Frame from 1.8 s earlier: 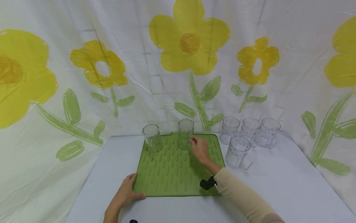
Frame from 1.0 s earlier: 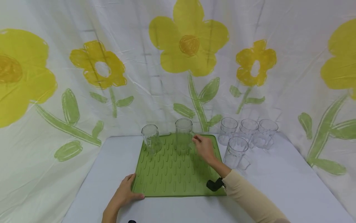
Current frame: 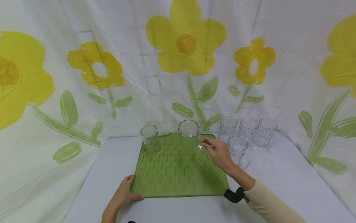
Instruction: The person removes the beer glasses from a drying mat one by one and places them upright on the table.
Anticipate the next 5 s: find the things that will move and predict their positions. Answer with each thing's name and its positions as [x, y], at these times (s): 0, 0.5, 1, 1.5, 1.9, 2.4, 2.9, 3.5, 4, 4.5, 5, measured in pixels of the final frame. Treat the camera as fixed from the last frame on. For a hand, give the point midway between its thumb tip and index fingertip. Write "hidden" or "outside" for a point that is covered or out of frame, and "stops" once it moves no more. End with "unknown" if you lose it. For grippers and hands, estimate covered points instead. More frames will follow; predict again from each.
clear glass beer mug: [189, 136] [192, 137] [192, 138] [191, 142] [190, 145] [189, 147] [191, 148] [190, 148] [188, 149] [187, 150] [186, 152]
left hand: [137, 186] [137, 186] [137, 186] [137, 186] [136, 186] [137, 186] [138, 182] [150, 156] [159, 145] [170, 141] [178, 148]
right hand: [199, 145] [205, 146] [206, 148] [207, 151] [206, 152] [206, 153] [207, 155] [206, 156] [205, 157] [203, 159] [202, 160]

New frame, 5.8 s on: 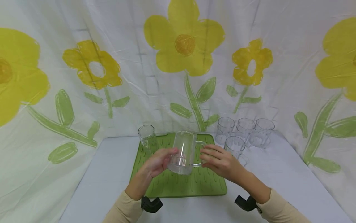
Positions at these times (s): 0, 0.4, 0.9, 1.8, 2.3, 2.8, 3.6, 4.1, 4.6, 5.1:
clear glass beer mug: [183, 153] [183, 154] [184, 159] [186, 162] [187, 163] [187, 162] [191, 159] [202, 145] [217, 132] [234, 127]
left hand: [179, 153] [179, 154] [180, 158] [181, 164] [181, 165] [181, 165] [182, 163] [175, 163] [164, 167] [151, 172]
right hand: [198, 162] [200, 160] [204, 153] [203, 153] [203, 154] [203, 155] [208, 153] [221, 144] [234, 137] [250, 133]

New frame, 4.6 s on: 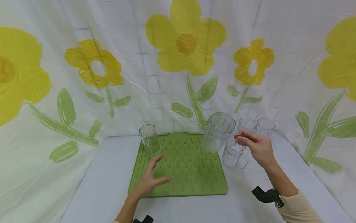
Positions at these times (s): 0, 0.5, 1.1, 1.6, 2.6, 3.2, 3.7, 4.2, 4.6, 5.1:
clear glass beer mug: [218, 132] [236, 127] [255, 127] [265, 132] [258, 150] stops
left hand: [165, 166] [152, 171] [141, 178] [136, 184] stops
right hand: [235, 136] [252, 133] [270, 134] [282, 142] [271, 158] [267, 161] [274, 156] [260, 150] [232, 146] [196, 140]

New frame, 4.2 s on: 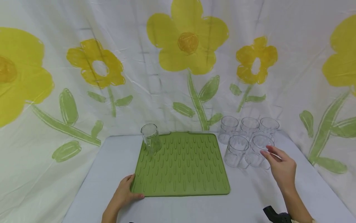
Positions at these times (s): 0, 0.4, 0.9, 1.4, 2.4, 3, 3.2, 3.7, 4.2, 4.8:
right hand: [263, 149] [235, 145] [198, 139] [167, 140] [144, 149] [149, 145] [153, 144] [161, 142] [163, 143] [164, 139]

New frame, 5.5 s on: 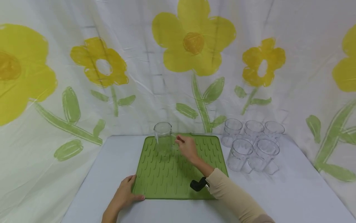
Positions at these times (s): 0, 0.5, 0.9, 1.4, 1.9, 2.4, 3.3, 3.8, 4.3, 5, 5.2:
clear glass beer mug: [164, 139] [169, 137] [172, 134] [180, 131] [190, 137] [197, 140] [199, 142] [196, 144] [195, 144] [192, 151] [191, 151]
left hand: [138, 187] [137, 187] [137, 186] [138, 186] [137, 187] [137, 186] [137, 186] [137, 187] [136, 187] [143, 178] [151, 173]
right hand: [173, 139] [179, 137] [183, 133] [192, 130] [203, 137] [211, 139] [212, 143] [210, 148] [212, 151] [209, 156] [209, 157]

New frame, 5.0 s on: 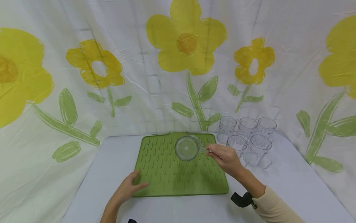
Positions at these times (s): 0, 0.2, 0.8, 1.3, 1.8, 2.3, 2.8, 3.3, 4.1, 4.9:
clear glass beer mug: [188, 147] [187, 148] [185, 149] [183, 153] [182, 156] [181, 158] [182, 157] [181, 156] [182, 159] [184, 163]
left hand: [142, 176] [149, 171] [161, 156] [169, 151] [173, 151] [174, 151] [175, 152] [177, 154] [178, 158] [181, 162]
right hand: [205, 152] [204, 153] [201, 157] [198, 161] [197, 163] [196, 165] [196, 162] [195, 163] [197, 157] [199, 151]

